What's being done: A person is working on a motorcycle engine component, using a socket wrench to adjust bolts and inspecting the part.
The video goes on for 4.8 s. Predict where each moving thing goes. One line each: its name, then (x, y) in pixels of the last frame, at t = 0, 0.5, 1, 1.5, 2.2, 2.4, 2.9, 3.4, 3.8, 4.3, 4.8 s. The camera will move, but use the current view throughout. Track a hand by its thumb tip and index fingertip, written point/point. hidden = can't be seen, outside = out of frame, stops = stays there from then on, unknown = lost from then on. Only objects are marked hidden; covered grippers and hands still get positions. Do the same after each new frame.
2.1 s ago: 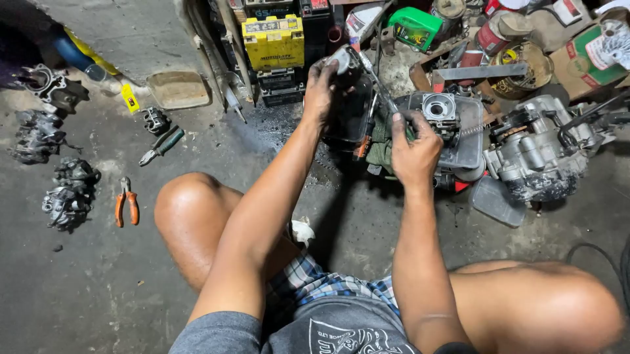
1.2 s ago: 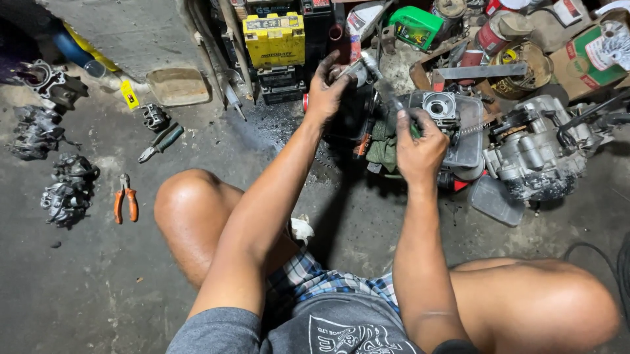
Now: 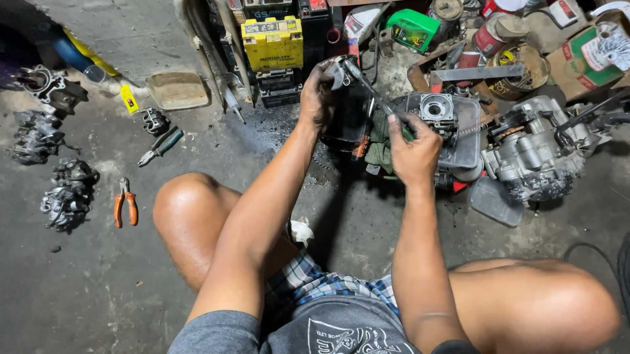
silver carburetor float bowl: (340, 73) (346, 63) (345, 61) (340, 66) (335, 63) (330, 62) (329, 69) (331, 68) (334, 69) (330, 63) (332, 60)
green-handled toothbrush: (381, 102) (393, 99) (386, 99) (382, 99) (376, 122) (369, 137) (386, 103) (387, 105) (369, 131) (373, 103) (372, 103)
left hand: (328, 77)/(336, 62) (330, 66)/(339, 59) (329, 62)/(343, 63) (324, 61)/(335, 58) (326, 63)/(320, 59) (329, 64)/(318, 52) (325, 66)/(321, 64) (324, 67)/(326, 67) (309, 69)/(318, 62) (321, 62)/(322, 54) (314, 63)/(321, 56)
right hand: (394, 119)/(395, 118) (403, 114)/(403, 115) (396, 117)/(394, 118) (395, 119)/(398, 117) (386, 132)/(396, 129) (379, 143)/(384, 140) (404, 121)/(406, 119) (400, 118)/(402, 119) (379, 139)/(385, 138) (389, 120)/(394, 120) (384, 119)/(391, 115)

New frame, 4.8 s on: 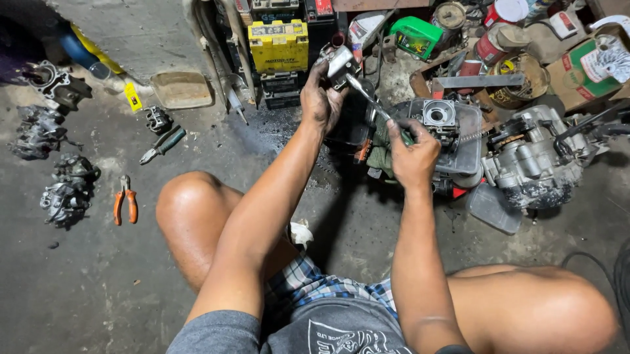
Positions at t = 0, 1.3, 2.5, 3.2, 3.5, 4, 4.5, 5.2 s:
silver carburetor float bowl: (340, 65) (355, 72) (360, 77) (352, 78) (347, 93) (351, 108) (353, 112) (355, 95)
green-handled toothbrush: (378, 108) (383, 105) (397, 102) (400, 105) (374, 131) (380, 122) (386, 121) (396, 114)
left hand: (322, 67)/(329, 60) (330, 69)/(342, 57) (338, 64)/(349, 57) (341, 68)/(338, 66) (356, 84)/(340, 81) (357, 117)/(343, 98) (355, 124)/(341, 103) (363, 101)/(344, 82)
right hand: (390, 124)/(397, 120) (393, 122)/(395, 121) (406, 118)/(411, 121) (404, 120)/(408, 126) (384, 137)/(389, 139) (394, 133)/(395, 132) (396, 133)/(396, 130) (404, 126)/(404, 121)

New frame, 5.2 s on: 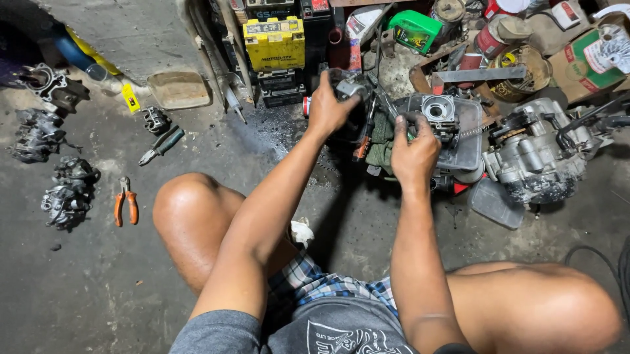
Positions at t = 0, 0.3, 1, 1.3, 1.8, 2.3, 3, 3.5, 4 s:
silver carburetor float bowl: (350, 90) (356, 81) (352, 75) (351, 74) (350, 76) (342, 77) (338, 73) (335, 75) (333, 72)
green-handled toothbrush: (392, 109) (392, 103) (385, 101) (388, 101) (387, 102) (379, 125) (368, 129) stops
left hand: (359, 97)/(339, 78) (352, 79)/(337, 71) (350, 72)/(343, 65) (349, 73)/(338, 62) (348, 78)/(332, 61) (343, 65)/(342, 61) (329, 64)/(332, 62) (331, 75)/(336, 60) (328, 72)/(336, 58)
right hand: (400, 121)/(400, 117) (403, 119)/(403, 116) (398, 117)/(395, 115) (404, 118)/(399, 116) (401, 118)/(404, 116) (387, 129)/(387, 129) (378, 135)/(382, 135) (380, 136)/(382, 135) (378, 135)/(396, 128)

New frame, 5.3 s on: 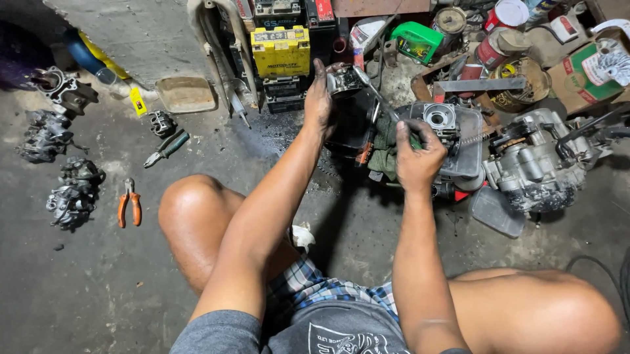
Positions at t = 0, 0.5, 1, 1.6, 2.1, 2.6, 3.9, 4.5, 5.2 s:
silver carburetor float bowl: (343, 80) (341, 83) (342, 85) (346, 89) (334, 84) (340, 76) (342, 79) (343, 77) (352, 97)
green-handled toothbrush: (386, 106) (376, 110) (376, 112) (376, 111) (388, 116) (386, 123) (373, 139) (393, 111) (390, 126)
left hand: (315, 64)/(346, 69) (323, 67)/(341, 66) (333, 70)/(330, 60) (330, 67)/(340, 66) (303, 64)/(313, 64) (323, 63)/(336, 64) (325, 66)/(341, 67) (324, 65)/(341, 68) (352, 87)/(348, 93)
right hand: (400, 125)/(402, 123) (391, 130)/(394, 123) (387, 131)/(389, 121) (387, 129)/(391, 121) (400, 132)/(406, 130) (397, 134)/(403, 138) (382, 146)/(400, 138) (408, 127)/(411, 130) (397, 133)/(400, 132)

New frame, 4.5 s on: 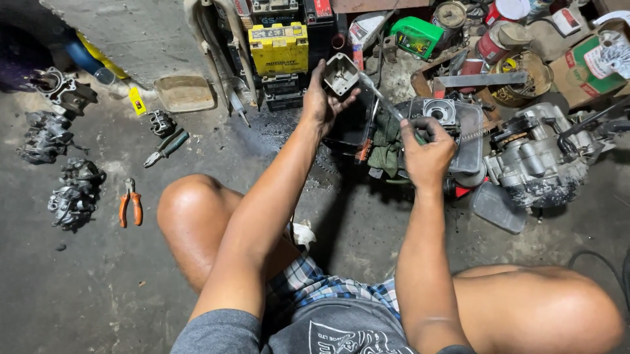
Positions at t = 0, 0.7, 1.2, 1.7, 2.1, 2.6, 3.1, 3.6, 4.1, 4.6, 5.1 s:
silver carburetor float bowl: (341, 75) (349, 94) (345, 87) (351, 79) (354, 76) (350, 73) (347, 76) (345, 78) (344, 80) (347, 70) (350, 73)
green-handled toothbrush: (391, 108) (388, 123) (377, 120) (372, 118) (371, 119) (370, 118) (365, 118) (361, 120) (357, 124) (365, 117) (364, 117)
left hand: (321, 63)/(338, 66) (350, 85)/(346, 91) (341, 72)/(345, 85) (347, 76)/(345, 81) (350, 73)/(345, 71) (338, 70)/(342, 62) (338, 72)/(347, 68) (336, 69)/(338, 68) (342, 67)/(333, 73) (344, 65)/(340, 66) (337, 59)/(340, 65)
right hand: (406, 124)/(409, 127) (395, 130)/(399, 129) (395, 132)/(395, 138) (384, 131)/(384, 134) (381, 132)/(371, 147) (377, 132)/(384, 132) (373, 132)/(384, 131) (374, 133)/(371, 141) (365, 135)/(366, 142) (374, 133)/(374, 137) (371, 133)/(385, 133)

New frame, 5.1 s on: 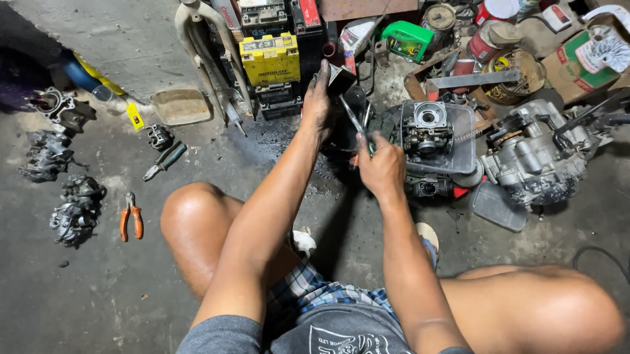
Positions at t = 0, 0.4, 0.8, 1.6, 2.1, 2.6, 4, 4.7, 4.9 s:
silver carburetor float bowl: (339, 79) (339, 77) (337, 80) (319, 79) (329, 81) (344, 78) stops
green-handled toothbrush: (354, 121) (356, 118) (356, 119) (355, 140) (358, 115) (365, 120) (354, 122) (359, 115) (347, 117)
left hand: (325, 66)/(329, 71) (317, 66)/(331, 71) (316, 73)/(330, 66) (294, 69)/(314, 69) (308, 70)/(324, 70) (327, 71)/(329, 72) (327, 69)/(337, 61) (321, 72)/(330, 62) (315, 67)/(339, 62)
right hand: (362, 136)/(376, 136) (363, 136)/(378, 134) (365, 135)/(379, 134) (365, 150)/(372, 152) (372, 133)/(370, 137) (375, 134)/(369, 144) (362, 139)/(371, 138) (365, 137)/(373, 136) (354, 140)/(363, 136)

